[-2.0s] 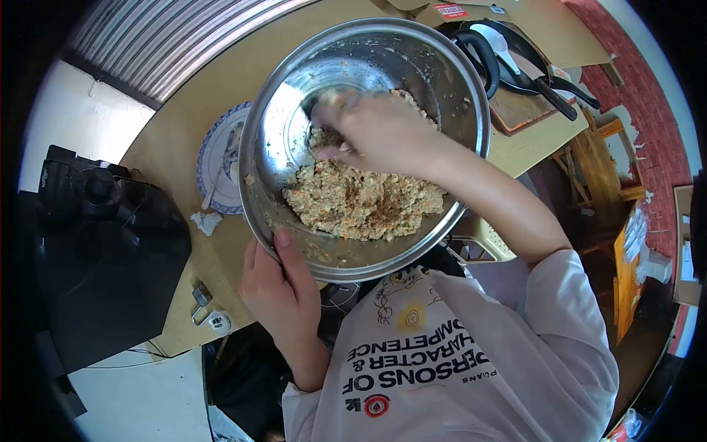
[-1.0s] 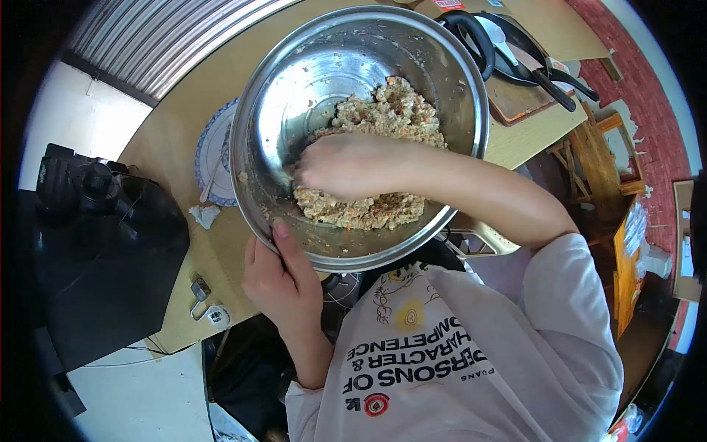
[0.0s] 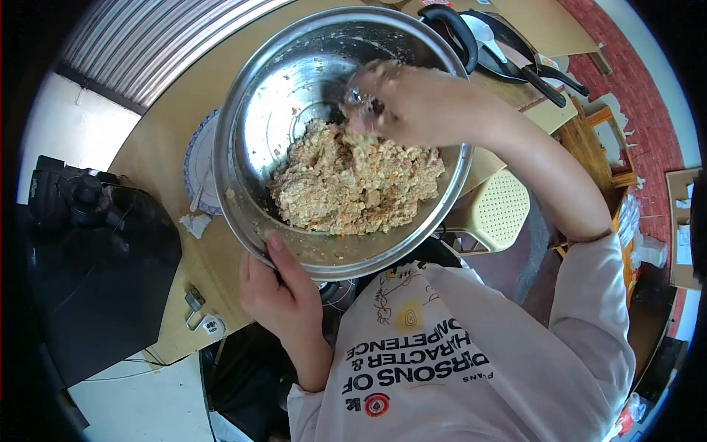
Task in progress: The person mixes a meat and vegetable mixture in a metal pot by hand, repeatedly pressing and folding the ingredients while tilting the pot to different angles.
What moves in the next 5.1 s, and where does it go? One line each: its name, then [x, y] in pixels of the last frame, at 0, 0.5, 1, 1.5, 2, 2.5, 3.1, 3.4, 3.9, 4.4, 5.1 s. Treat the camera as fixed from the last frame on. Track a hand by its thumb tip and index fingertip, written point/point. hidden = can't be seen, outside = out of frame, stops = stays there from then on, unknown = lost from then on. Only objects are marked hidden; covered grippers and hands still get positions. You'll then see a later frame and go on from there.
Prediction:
stainless steel pot with black handles: [344, 144] [340, 147] [319, 138] [332, 138] [342, 140] [352, 148] [348, 148] [351, 148] [350, 146] [348, 146] [344, 146]
minced meat and vegetable mixture: [356, 179] [348, 182] [331, 179] [340, 169] [346, 175] [352, 183] [345, 184] stops
left hand: [274, 240]/[282, 250] [279, 242]/[290, 259] [269, 237]/[286, 253] [273, 236]/[289, 249] [286, 244]/[296, 250] [288, 251]/[297, 258] [287, 252]/[302, 263] [292, 253]/[307, 257] [291, 253]/[305, 268] [293, 253]/[305, 256] [286, 249]/[298, 249]
right hand: [364, 115]/[363, 92] [327, 124]/[375, 106] [294, 204]/[270, 182] [343, 140]/[326, 133] [309, 189]/[275, 172] [359, 149]/[327, 134] [334, 161]/[307, 161] [334, 156]/[318, 156] [331, 164]/[329, 164] [312, 182]/[290, 183] [337, 163]/[322, 148]

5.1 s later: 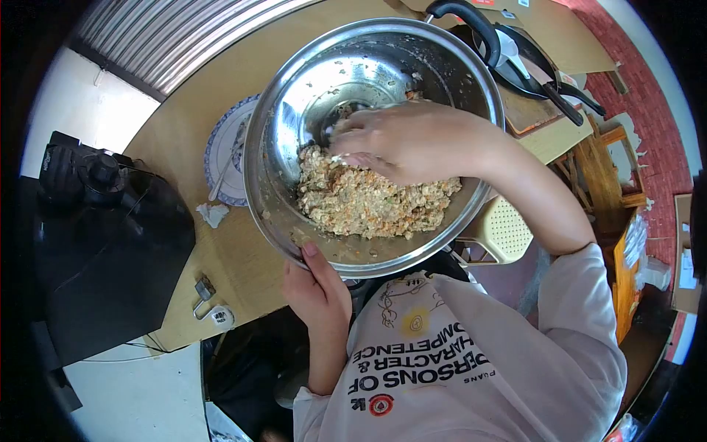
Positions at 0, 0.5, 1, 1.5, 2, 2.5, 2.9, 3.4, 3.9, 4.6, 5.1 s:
stainless steel pot with black handles: [373, 148] [371, 143] [368, 144] [374, 145] [380, 145] [372, 143] [375, 144] [375, 143] [374, 144] [367, 143] [394, 146]
minced meat and vegetable mixture: [373, 182] [371, 178] [371, 179] [370, 180] [374, 175] [374, 172] [373, 172] [375, 172] [358, 180] [366, 168] [393, 170]
left hand: [310, 245]/[320, 246] [320, 240]/[324, 237] [311, 240]/[320, 239] [316, 242]/[324, 239] [321, 243]/[327, 240] [314, 240]/[324, 247] [315, 242]/[324, 252] [317, 239]/[327, 249] [322, 240]/[329, 247] [306, 235]/[320, 243] [325, 236]/[334, 235]
right hand: [367, 165]/[353, 148] [361, 197]/[335, 182] [401, 140]/[369, 132] [386, 171]/[364, 163] [406, 171]/[385, 161] [443, 167]/[415, 164] [440, 180]/[417, 172] [415, 163]/[402, 98] [372, 177]/[335, 148] [351, 232]/[332, 219] [414, 125]/[367, 122]

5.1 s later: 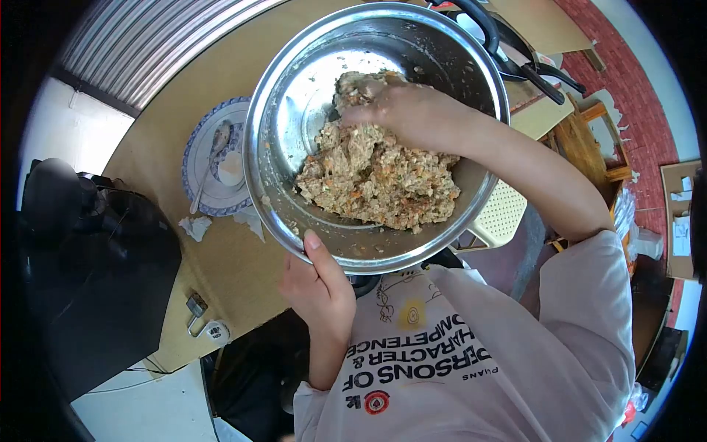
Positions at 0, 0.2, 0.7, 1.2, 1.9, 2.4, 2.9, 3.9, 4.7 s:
stainless steel pot with black handles: [376, 138] [376, 137] [385, 139] [382, 139] [391, 141] [395, 140] [390, 140] [409, 148] [386, 143]
minced meat and vegetable mixture: [377, 164] [380, 161] [383, 162] [375, 158] [380, 160] [392, 168] [390, 169] [397, 168] [377, 169]
left hand: [313, 239]/[321, 237] [315, 237]/[325, 237] [321, 238]/[330, 240] [324, 239]/[331, 240] [321, 238]/[331, 240] [326, 238]/[332, 241] [311, 230]/[321, 237] [350, 248]/[354, 256] [329, 247]/[336, 261]
right hand: [394, 115]/[346, 116] [395, 114]/[350, 106] [369, 175]/[337, 168] [331, 189]/[320, 184] [337, 180]/[329, 177] [310, 139]/[307, 129] [411, 203]/[393, 195] [384, 106]/[411, 92] [406, 157]/[378, 160]

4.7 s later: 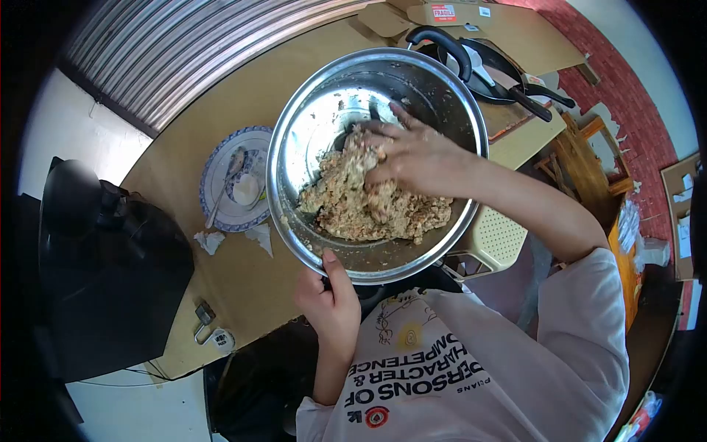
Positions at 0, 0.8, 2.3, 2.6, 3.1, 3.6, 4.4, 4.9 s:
minced meat and vegetable mixture: [372, 190] [375, 190] [362, 194] [362, 198] [357, 192] [363, 192] [361, 188] [362, 186]
left hand: [328, 255]/[334, 268] [349, 260]/[358, 262] [337, 258]/[345, 259] [342, 258]/[347, 259] [345, 257]/[347, 256] [350, 258]/[350, 260] [348, 263]/[352, 259] [354, 260]/[357, 259]
right hand: [398, 179]/[373, 182] [379, 175]/[414, 150] [374, 162]/[363, 154] [347, 166]/[345, 136] [362, 221]/[351, 209] [385, 206]/[368, 202] [391, 236]/[379, 219] [396, 232]/[383, 224]

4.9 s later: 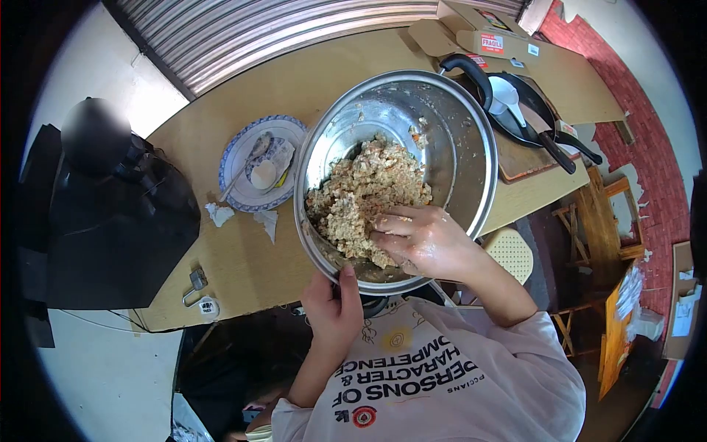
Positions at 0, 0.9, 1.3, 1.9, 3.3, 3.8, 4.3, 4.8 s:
minced meat and vegetable mixture: [369, 200] [377, 199] [380, 202] [380, 202] [382, 204] [378, 210] [379, 212] [374, 209]
right hand: [391, 250]/[379, 240] [389, 248]/[378, 235] [440, 245]/[436, 228] [418, 251]/[422, 242] [446, 184]/[435, 160] [399, 201]/[361, 168] [410, 178]/[387, 155] [374, 257]/[351, 207]

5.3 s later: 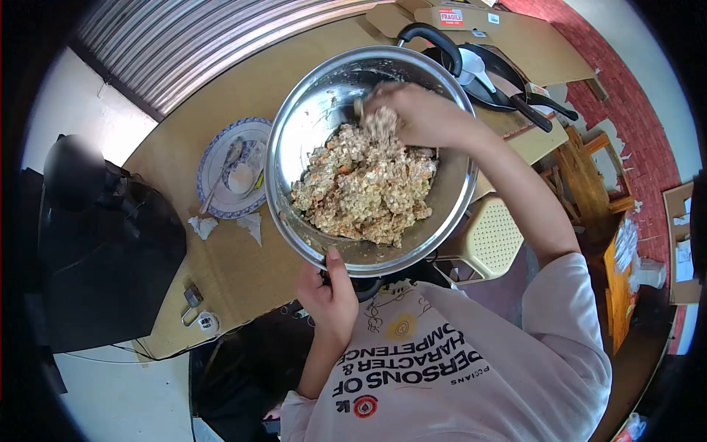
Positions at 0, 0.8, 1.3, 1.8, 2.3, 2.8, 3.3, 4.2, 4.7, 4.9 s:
stainless steel pot with black handles: [371, 161] [370, 158] [377, 160] [378, 160] [372, 163] [396, 167] [394, 165] [380, 161] [377, 164] [373, 163]
minced meat and vegetable mixture: [363, 183] [358, 187] [358, 188] [361, 194] [379, 189] [387, 187] [386, 191] [380, 178] [381, 180] [378, 185]
left hand: [333, 251]/[335, 247] [332, 247]/[333, 244] [338, 248]/[338, 252] [341, 247]/[341, 250] [323, 249]/[327, 250] [344, 249]/[344, 254] [344, 250]/[345, 246] [341, 252]/[347, 255] stops
right hand: [397, 131]/[362, 110] [368, 178]/[340, 182] [397, 162]/[352, 153] [311, 160]/[317, 149] [387, 230]/[367, 222] [404, 156]/[384, 138] [340, 225]/[338, 210] [416, 207]/[389, 124] [417, 157]/[386, 134] [422, 143]/[384, 116]

